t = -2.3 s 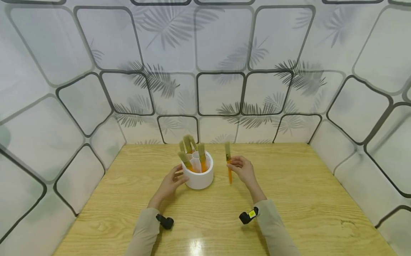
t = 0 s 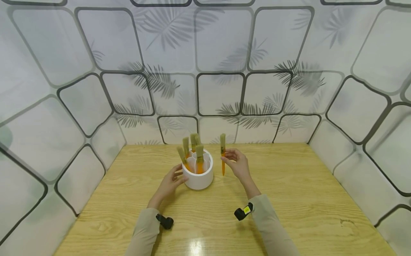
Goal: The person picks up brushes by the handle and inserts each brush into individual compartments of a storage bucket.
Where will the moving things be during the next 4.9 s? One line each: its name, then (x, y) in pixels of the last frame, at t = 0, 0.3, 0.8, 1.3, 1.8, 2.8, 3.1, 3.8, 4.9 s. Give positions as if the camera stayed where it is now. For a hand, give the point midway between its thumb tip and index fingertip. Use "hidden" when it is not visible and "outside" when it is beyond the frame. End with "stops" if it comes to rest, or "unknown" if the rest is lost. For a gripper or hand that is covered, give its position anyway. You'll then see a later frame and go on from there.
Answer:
paintbrush with orange handle: (223, 154) (222, 153) (221, 151) (216, 149) (214, 148) (211, 146) (209, 147) (208, 151) (206, 160)
right hand: (222, 154) (221, 153) (220, 151) (216, 150) (214, 149) (210, 146) (209, 147) (208, 151) (216, 151)

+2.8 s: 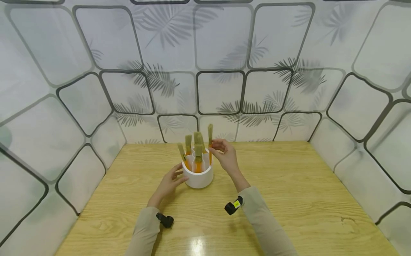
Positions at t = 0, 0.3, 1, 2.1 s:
paintbrush with orange handle: (211, 144) (209, 145) (208, 150) (206, 159)

